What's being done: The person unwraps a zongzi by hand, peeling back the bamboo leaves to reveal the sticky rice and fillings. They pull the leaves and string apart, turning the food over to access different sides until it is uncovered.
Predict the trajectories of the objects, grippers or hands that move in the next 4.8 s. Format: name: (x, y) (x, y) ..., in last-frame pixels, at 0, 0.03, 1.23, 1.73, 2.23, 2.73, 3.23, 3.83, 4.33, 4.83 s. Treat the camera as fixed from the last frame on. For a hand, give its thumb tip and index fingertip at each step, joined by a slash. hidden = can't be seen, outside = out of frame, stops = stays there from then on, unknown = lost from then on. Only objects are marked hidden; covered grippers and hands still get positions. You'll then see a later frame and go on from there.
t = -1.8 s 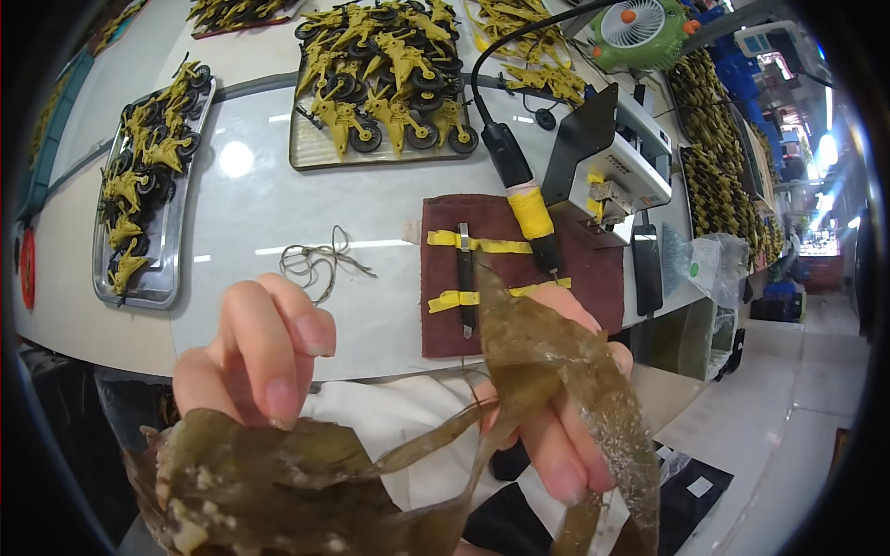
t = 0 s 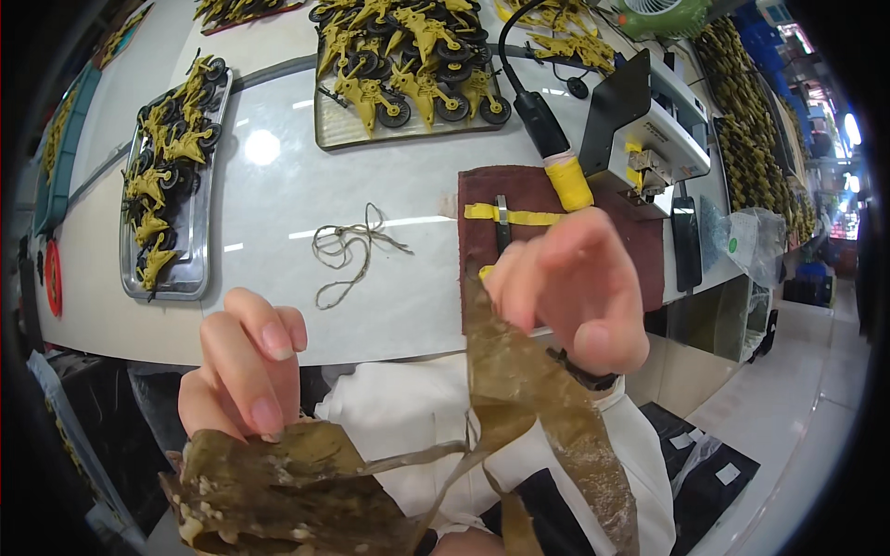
zongzi in bamboo leaves: (299, 493) (297, 497) (310, 524) (342, 520) (386, 445) (408, 410) (382, 325) (312, 294) (343, 332) (405, 346)
left hand: (238, 472)/(252, 469) (236, 475)/(251, 472) (249, 505)/(276, 509) (294, 503)/(308, 491) (343, 449)/(369, 420) (384, 458)/(398, 385) (369, 361)/(387, 302) (319, 330)/(301, 281) (356, 334)/(344, 302) (417, 316)/(415, 293)
right hand: (577, 359)/(550, 243) (579, 367)/(554, 254) (595, 440)/(611, 400) (544, 395)/(584, 380) (546, 395)/(578, 385) (527, 355)/(559, 348) (511, 255)/(517, 246) (562, 240)/(573, 224) (638, 432)/(673, 381) (675, 321)/(637, 47)

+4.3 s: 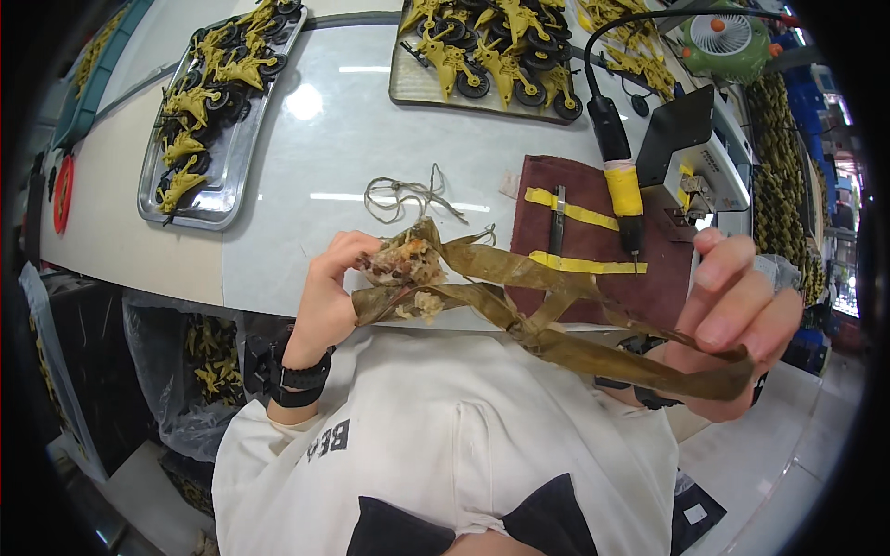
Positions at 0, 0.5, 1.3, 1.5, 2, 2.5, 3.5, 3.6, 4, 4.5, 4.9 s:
zongzi in bamboo leaves: (414, 275) (503, 294) (530, 255) (532, 259) (543, 235) (542, 286) (507, 366) (500, 361) (484, 367) (540, 289) (408, 196)
left hand: (400, 291)/(394, 254) (474, 282)/(475, 258) (508, 285)/(520, 209) (512, 316)/(522, 225) (519, 285)/(519, 226) (507, 321)/(501, 249) (457, 382)/(463, 320) (458, 379)/(462, 317) (451, 380)/(451, 320) (461, 292)/(471, 251) (366, 249)/(345, 200)
right hand: (716, 398)/(745, 353) (844, 189)/(824, 98) unknown

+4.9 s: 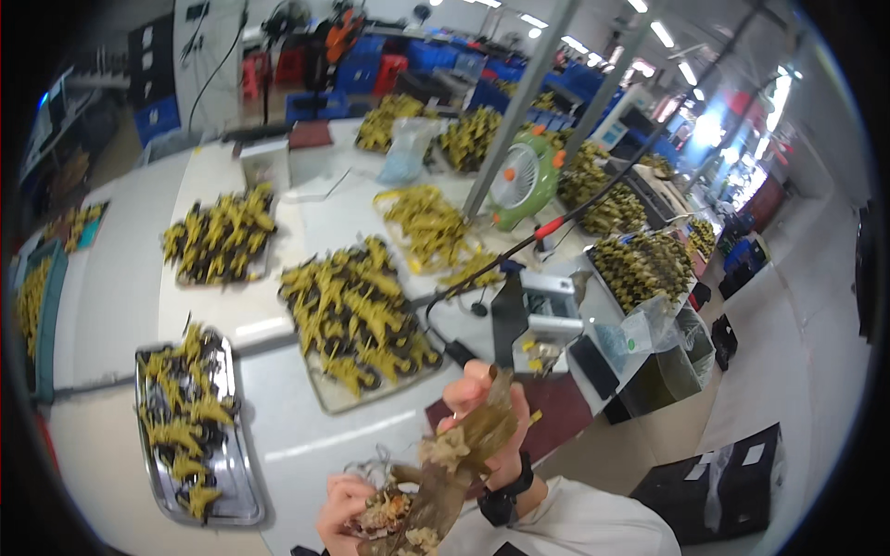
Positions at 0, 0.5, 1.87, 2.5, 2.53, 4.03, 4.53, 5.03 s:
left hand: (400, 519)/(381, 507) outside unknown
right hand: (514, 379)/(485, 373) outside outside outside outside unknown

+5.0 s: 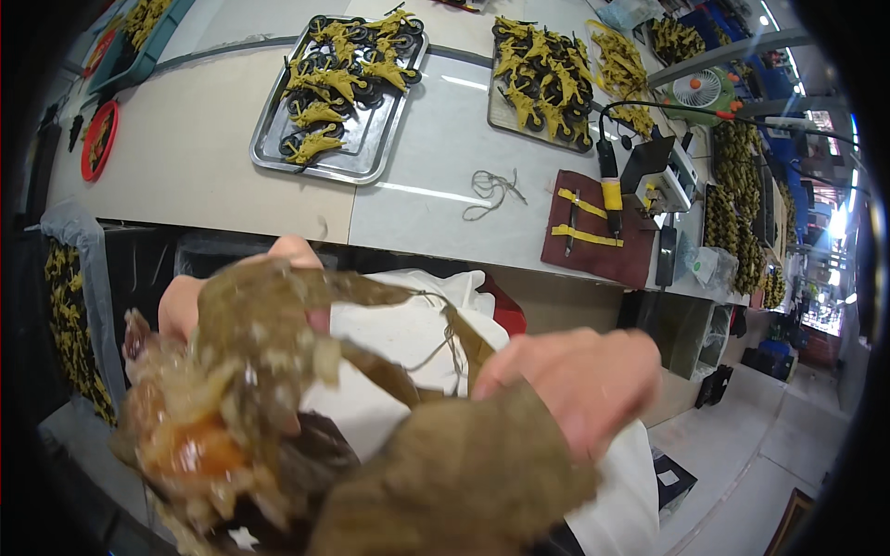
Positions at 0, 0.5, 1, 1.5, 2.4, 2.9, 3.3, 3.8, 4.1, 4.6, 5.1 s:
zongzi in bamboo leaves: (250, 410) (309, 215) (316, 157) (348, 306) (348, 300) (323, 296) (295, 198) (311, 202) (325, 198) (346, 187) (343, 177)
left hand: (176, 309)/(221, 284) (174, 239)/(231, 182) (238, 180)/(285, 131) (227, 269)/(265, 222) (222, 248)/(280, 217) (175, 259)/(254, 213) (191, 233)/(235, 188) (201, 242)/(231, 205) (238, 195)/(270, 156) (283, 141)/(319, 111) (323, 109)/(369, 105)
right hand: (561, 461)/(560, 441) (508, 396)/(477, 311) (505, 395)/(485, 312) outside/(558, 539) outside (532, 500)/(520, 492) (496, 376)/(460, 265) (537, 408)/(467, 339) (577, 403)/(507, 341) (567, 428)/(523, 387) (548, 431)/(514, 418)

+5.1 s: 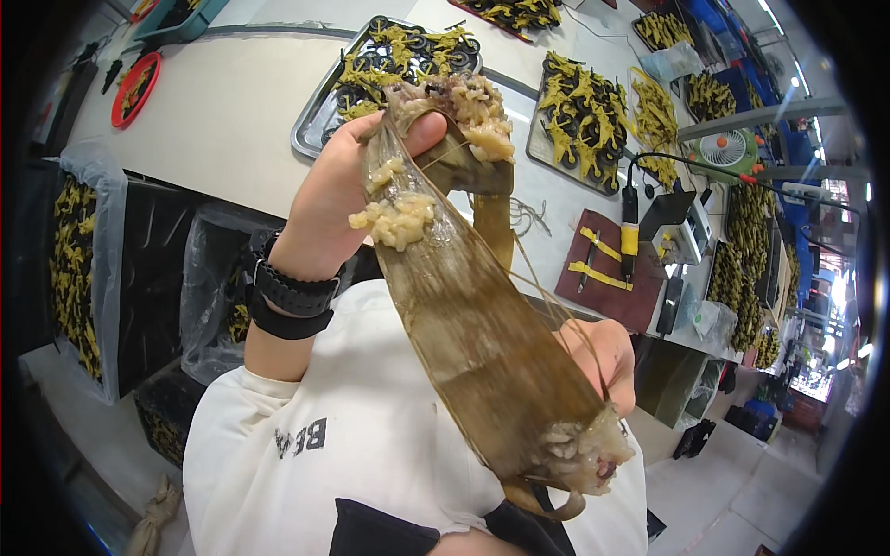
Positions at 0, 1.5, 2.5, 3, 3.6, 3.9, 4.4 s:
zongzi in bamboo leaves: (445, 181) (501, 221) (522, 241) (522, 236) (539, 240) (534, 239) (528, 253)
left hand: (427, 110)/(459, 116) (523, 222)/(534, 162) (543, 236)/(556, 186) (537, 233)/(535, 169) (541, 246)/(560, 187) (530, 240)/(549, 192) (532, 252)/(548, 207)
right hand: (581, 444)/(572, 424) outside outside (575, 553)/outside (579, 550)/outside (569, 528)/(560, 539) (570, 501)/(559, 500)

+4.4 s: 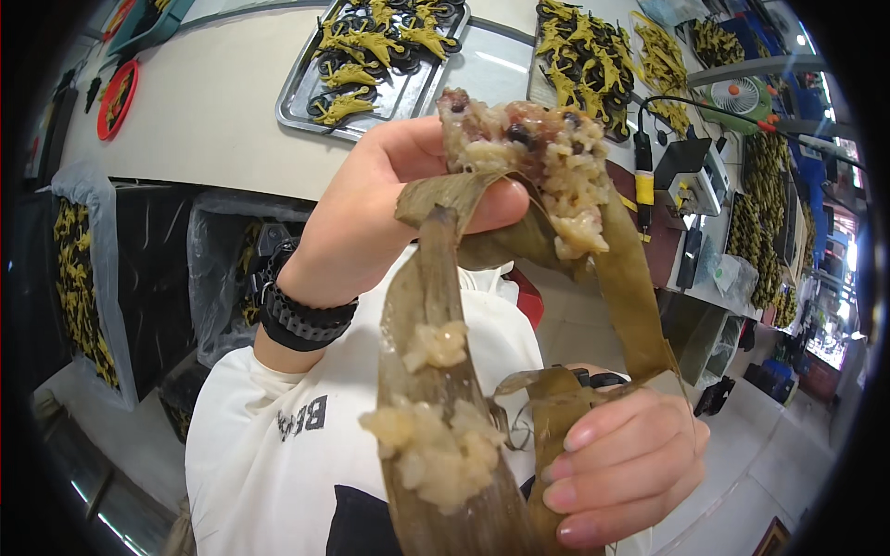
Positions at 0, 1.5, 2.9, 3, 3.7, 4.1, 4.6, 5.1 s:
zongzi in bamboo leaves: (515, 202) (538, 161) (613, 144) (620, 145) (633, 163) (645, 150) (636, 155) (611, 144)
left hand: (521, 200)/(540, 145) (519, 148)/(532, 144) (592, 156)/(592, 145) (596, 153)/(595, 142) (611, 173)/(609, 160) (605, 153)/(604, 147) (595, 155)/(595, 153) (560, 133)/(564, 133)
right hand: (576, 503)/(562, 504) (742, 401)/(800, 316) (802, 448)/(791, 455) (795, 470)/(789, 470) (788, 407)/(770, 442) (815, 411)/(812, 375) (805, 351)/(800, 332) (708, 263)/(794, 212)

